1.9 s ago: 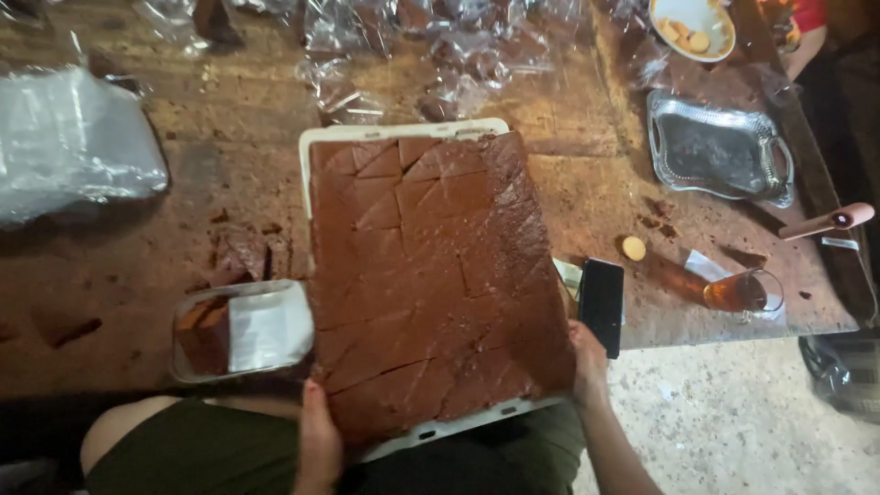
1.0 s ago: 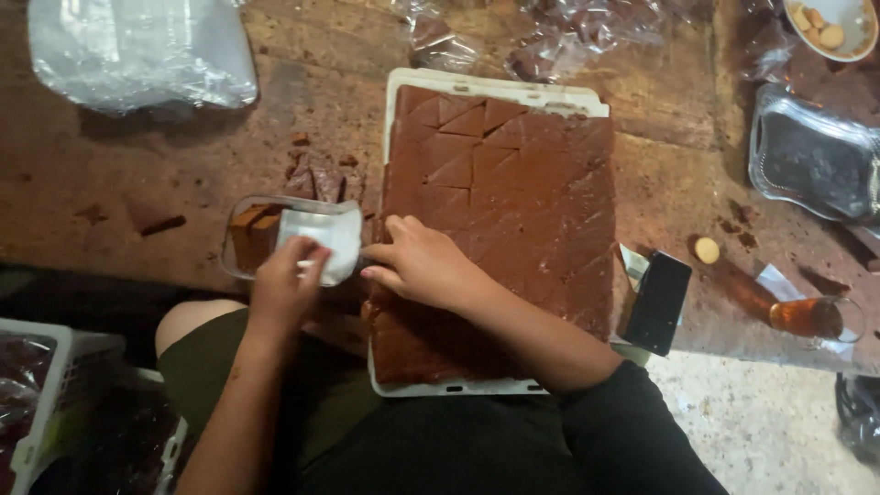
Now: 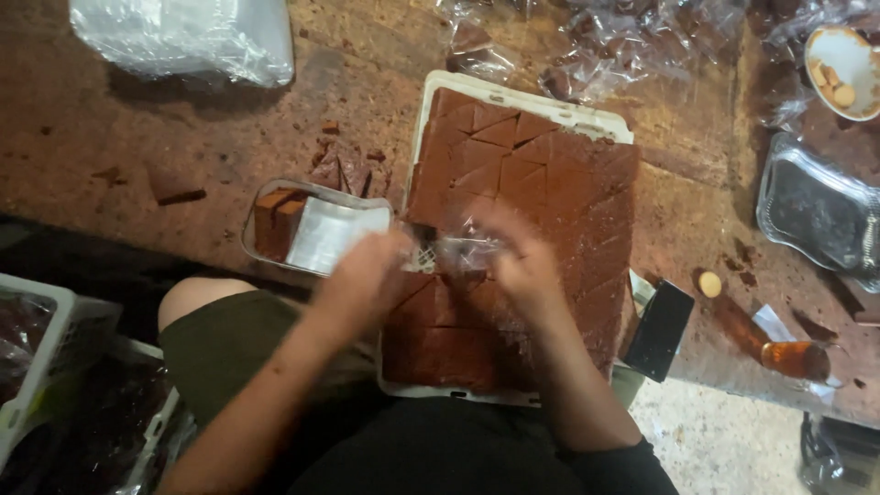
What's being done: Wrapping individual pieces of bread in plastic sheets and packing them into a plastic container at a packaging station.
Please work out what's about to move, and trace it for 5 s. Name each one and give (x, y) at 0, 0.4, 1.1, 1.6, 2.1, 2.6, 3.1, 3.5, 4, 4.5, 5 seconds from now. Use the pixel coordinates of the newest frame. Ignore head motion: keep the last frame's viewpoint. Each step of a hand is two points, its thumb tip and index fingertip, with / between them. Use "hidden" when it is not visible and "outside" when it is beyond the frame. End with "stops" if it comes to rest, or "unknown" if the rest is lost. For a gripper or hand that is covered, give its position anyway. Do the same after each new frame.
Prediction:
triangular brown bread piece: (456, 269) (451, 275) (440, 273) (407, 277) (487, 265) hidden hidden hidden hidden hidden hidden
triangular brown bread piece: hidden hidden hidden hidden hidden (408, 286) (412, 265) hidden hidden hidden hidden
triangular brown bread piece: hidden hidden hidden hidden hidden hidden hidden (459, 294) (459, 250) (484, 276) hidden
clear plastic wrapper: hidden (355, 242) (332, 225) (381, 250) (452, 244) hidden hidden hidden hidden hidden hidden
clear plastic wrapper: hidden hidden hidden hidden hidden (353, 242) (404, 242) hidden hidden hidden hidden
clear plastic wrapper: hidden hidden hidden hidden hidden hidden hidden (355, 239) (365, 238) (477, 270) hidden
left hand: (400, 263)/(412, 249) (355, 260)/(362, 249) (371, 259)/(383, 199) (393, 269)/(389, 233) (456, 311)/(485, 281) (374, 272)/(377, 263) (395, 276)/(424, 230) (367, 274)/(380, 264) (372, 271)/(394, 237) (406, 287)/(433, 266) (362, 271)/(370, 259)
right hand: (494, 258)/(470, 228) (446, 304)/(445, 259) (418, 287)/(425, 243) (390, 297)/(393, 264) (461, 279)/(481, 243) (400, 313)/(405, 271) (440, 294)/(424, 260) (532, 237)/(508, 199) (468, 265)/(474, 239) (498, 278)/(472, 250) (410, 387)/(391, 339)

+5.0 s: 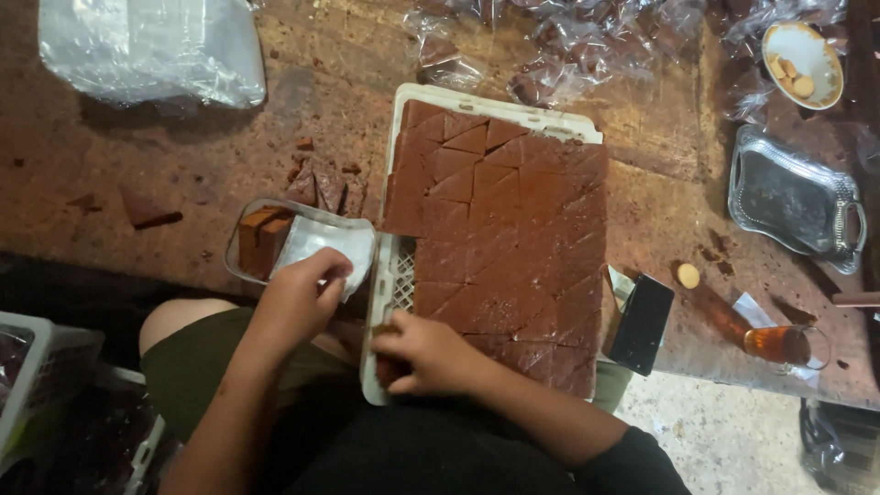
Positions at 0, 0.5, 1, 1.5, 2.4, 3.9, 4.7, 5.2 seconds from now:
triangular brown bread piece: (392, 367) (463, 263) (455, 298) (443, 287) hidden hidden hidden hidden
triangular brown bread piece: hidden hidden hidden hidden hidden (423, 201) (427, 259) hidden
clear plastic wrapper: (333, 258) (329, 249) (331, 251) (406, 238) hidden hidden hidden hidden
clear plastic wrapper: hidden hidden hidden hidden hidden (326, 262) (395, 248) hidden
left hand: (341, 281)/(347, 269) (370, 261)/(370, 247) (337, 269)/(352, 255) (418, 293)/(436, 250) (345, 295)/(359, 279) (336, 285)/(349, 271) (385, 293)/(410, 253) (354, 289)/(355, 281)
right hand: (394, 394)/(373, 347) (480, 282)/(485, 266) (458, 308)/(463, 275) (471, 312)/(441, 274) (526, 252)/(559, 206) (413, 226)/(426, 193) (427, 283)/(426, 258) (494, 232)/(502, 170)

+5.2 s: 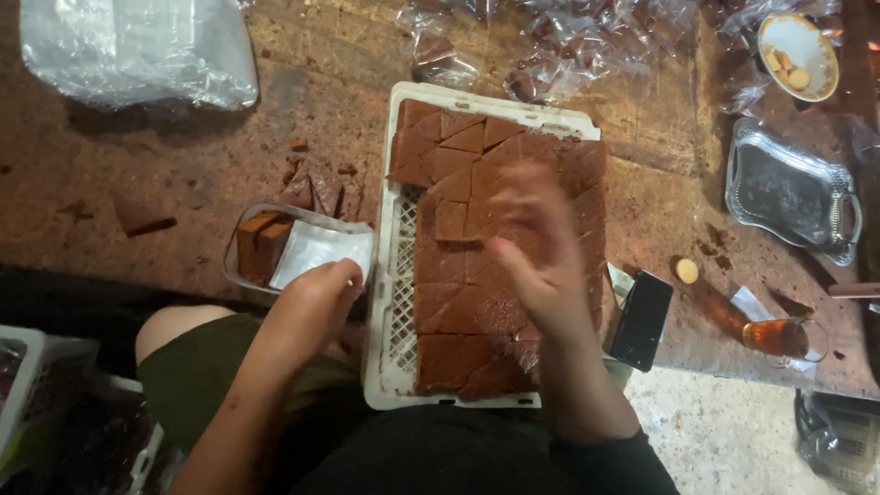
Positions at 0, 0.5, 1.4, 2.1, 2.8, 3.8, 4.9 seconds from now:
triangular brown bread piece: (458, 224) (393, 263) hidden hidden hidden hidden hidden
triangular brown bread piece: (410, 162) (410, 162) (434, 142) (434, 259) hidden hidden hidden
triangular brown bread piece: hidden hidden (447, 211) (447, 211) (401, 255) hidden hidden
triangular brown bread piece: hidden hidden hidden (420, 115) (420, 115) (446, 92) hidden
clear plastic wrapper: (333, 257) (358, 258) hidden hidden hidden hidden hidden
clear plastic wrapper: hidden hidden (322, 264) (451, 278) hidden hidden hidden
clear plastic wrapper: hidden hidden hidden hidden hidden (323, 266) (519, 178)
left hand: (356, 293)/(358, 285) (371, 289)/(391, 252) (335, 300)/(342, 287) (417, 308)/(452, 293) (361, 292)/(375, 255) (349, 298)/(339, 302) (384, 288)/(378, 265)
right hand: (499, 236)/(508, 174) (424, 292)/(393, 255) (450, 160)/(455, 139) (464, 274)/(441, 253) (423, 282)/(403, 244) (441, 107)/(441, 90) (546, 244)/(534, 220)

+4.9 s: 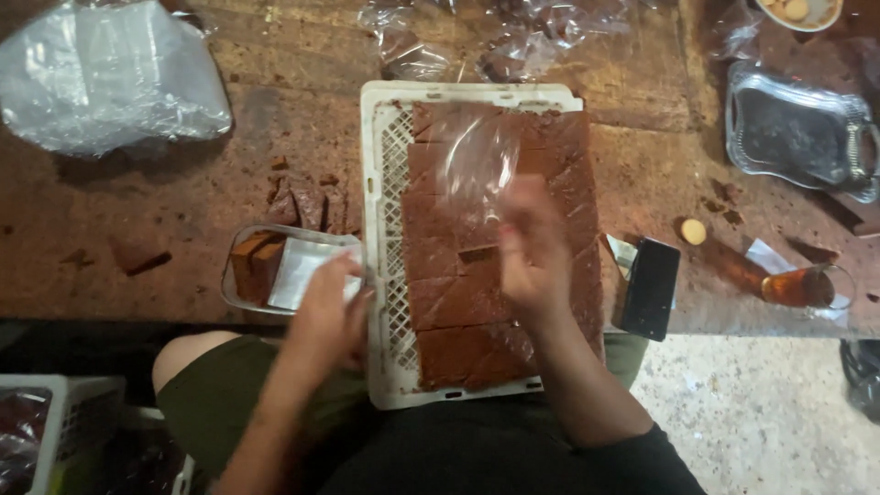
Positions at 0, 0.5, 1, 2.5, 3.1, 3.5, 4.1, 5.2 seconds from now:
triangular brown bread piece: (477, 245) (417, 278) (498, 86) hidden hidden hidden hidden hidden
triangular brown bread piece: hidden hidden hidden (459, 264) (416, 294) hidden hidden hidden
triangular brown bread piece: hidden hidden hidden hidden (572, 168) (572, 168) (359, 277) hidden
triangular brown bread piece: hidden hidden hidden hidden hidden hidden (567, 157) (392, 259)
clear plastic wrapper: hidden (329, 270) (491, 136) hidden hidden hidden hidden hidden
left hand: (371, 291)/(361, 270) (351, 299)/(361, 277) (353, 280)/(350, 266) (355, 307)/(347, 296) (388, 309)/(413, 272) (342, 311)/(346, 301) (358, 289)/(368, 243) (363, 289)/(383, 245)
right hand: (516, 228)/(498, 206) (437, 292)/(428, 267) (526, 179)/(520, 118) (474, 223)/(479, 213) (417, 310)/(404, 293) (596, 166)/(619, 136) (408, 305)/(364, 278) (448, 277)/(412, 260)

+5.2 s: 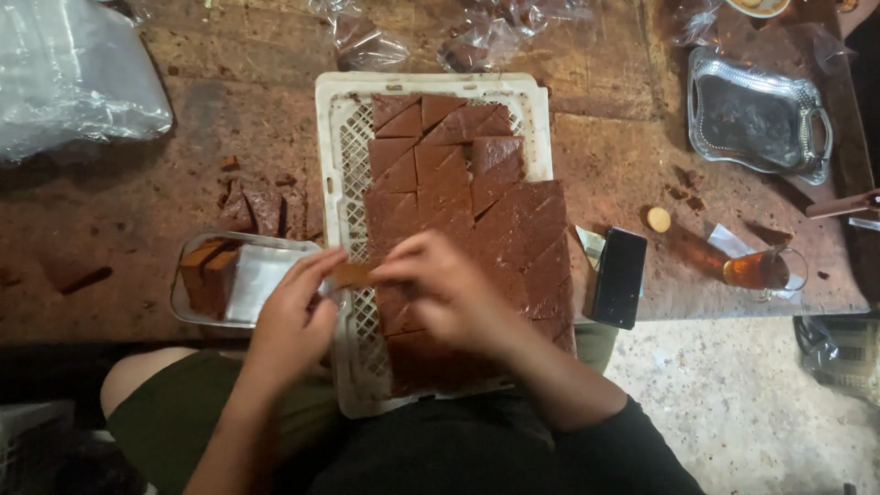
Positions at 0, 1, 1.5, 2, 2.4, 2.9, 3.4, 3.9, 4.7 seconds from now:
triangular brown bread piece: (495, 155) (467, 212) (389, 290) (442, 323) hidden hidden hidden hidden hidden
triangular brown bread piece: hidden hidden hidden hidden (459, 294) (386, 289) hidden hidden hidden
triangular brown bread piece: hidden (492, 131) (492, 131) (492, 131) (492, 131) (492, 131) (495, 142) (497, 153) (426, 281)
clear plastic wrapper: hidden (283, 283) (368, 267) (437, 308) hidden hidden hidden hidden hidden
clear plastic wrapper: hidden hidden hidden hidden (286, 284) (368, 263) (473, 19) hidden hidden
clear plastic wrapper: hidden hidden hidden hidden hidden hidden (285, 284) (275, 285) (391, 272)
left hand: (327, 303)/(346, 256) (306, 313)/(314, 303) (379, 316)/(386, 255) (365, 311)/(394, 301) (288, 301)/(296, 291) (371, 300)/(379, 259) (304, 345)/(304, 323) (300, 315)/(302, 308) (373, 334)/(404, 305)
right hand: (416, 288)/(375, 274) (469, 226)/(483, 203) (446, 332)/(400, 294) (481, 310)/(434, 300) (453, 319)/(438, 269) (417, 323)/(375, 291) (491, 136)/(486, 94) (508, 144)/(517, 121) (428, 273)/(417, 266)

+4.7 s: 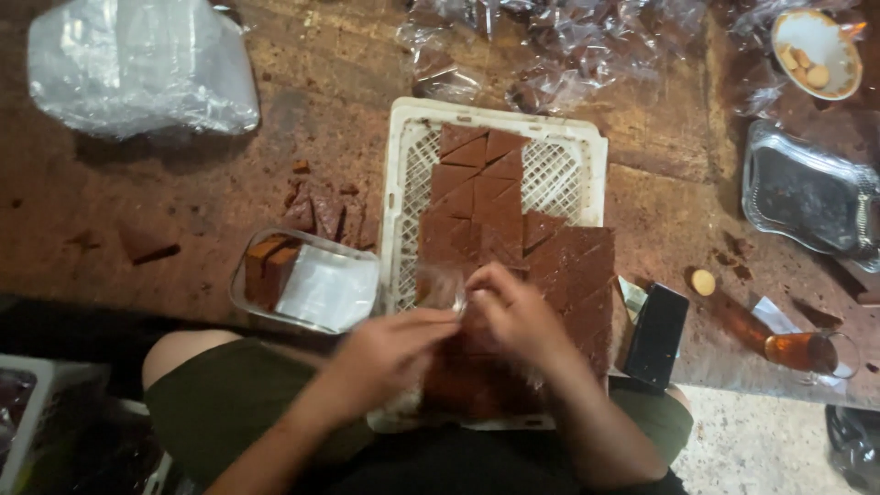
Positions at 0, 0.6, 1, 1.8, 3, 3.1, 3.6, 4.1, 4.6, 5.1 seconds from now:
triangular brown bread piece: (474, 305) (520, 259) hidden hidden hidden hidden hidden hidden hidden hidden
triangular brown bread piece: (503, 143) (503, 143) (503, 143) (503, 143) (437, 315) (439, 311) (457, 309) (472, 307) (472, 403) hidden
clear plastic wrapper: (445, 292) (513, 261) hidden hidden hidden hidden hidden hidden hidden hidden
clear plastic wrapper: hidden hidden hidden (335, 291) (429, 300) (427, 299) (428, 318) (458, 269) (468, 399) hidden
left hand: (421, 349)/(457, 326) (371, 324)/(382, 311) (363, 334)/(375, 322) (355, 334)/(345, 336) (408, 314)/(446, 307) (406, 312)/(437, 300) (434, 325)/(451, 312) (447, 324)/(454, 306) (438, 362)/(478, 319) (365, 323)/(344, 330)
right hand: (478, 298)/(468, 289) (541, 284)/(520, 278) (466, 306)/(455, 275) (567, 148)/(562, 120) (420, 298)/(414, 243) (415, 315)/(407, 286) (407, 353)/(398, 325) (470, 309)/(471, 296) (462, 344)/(436, 339) (504, 192)/(480, 169)

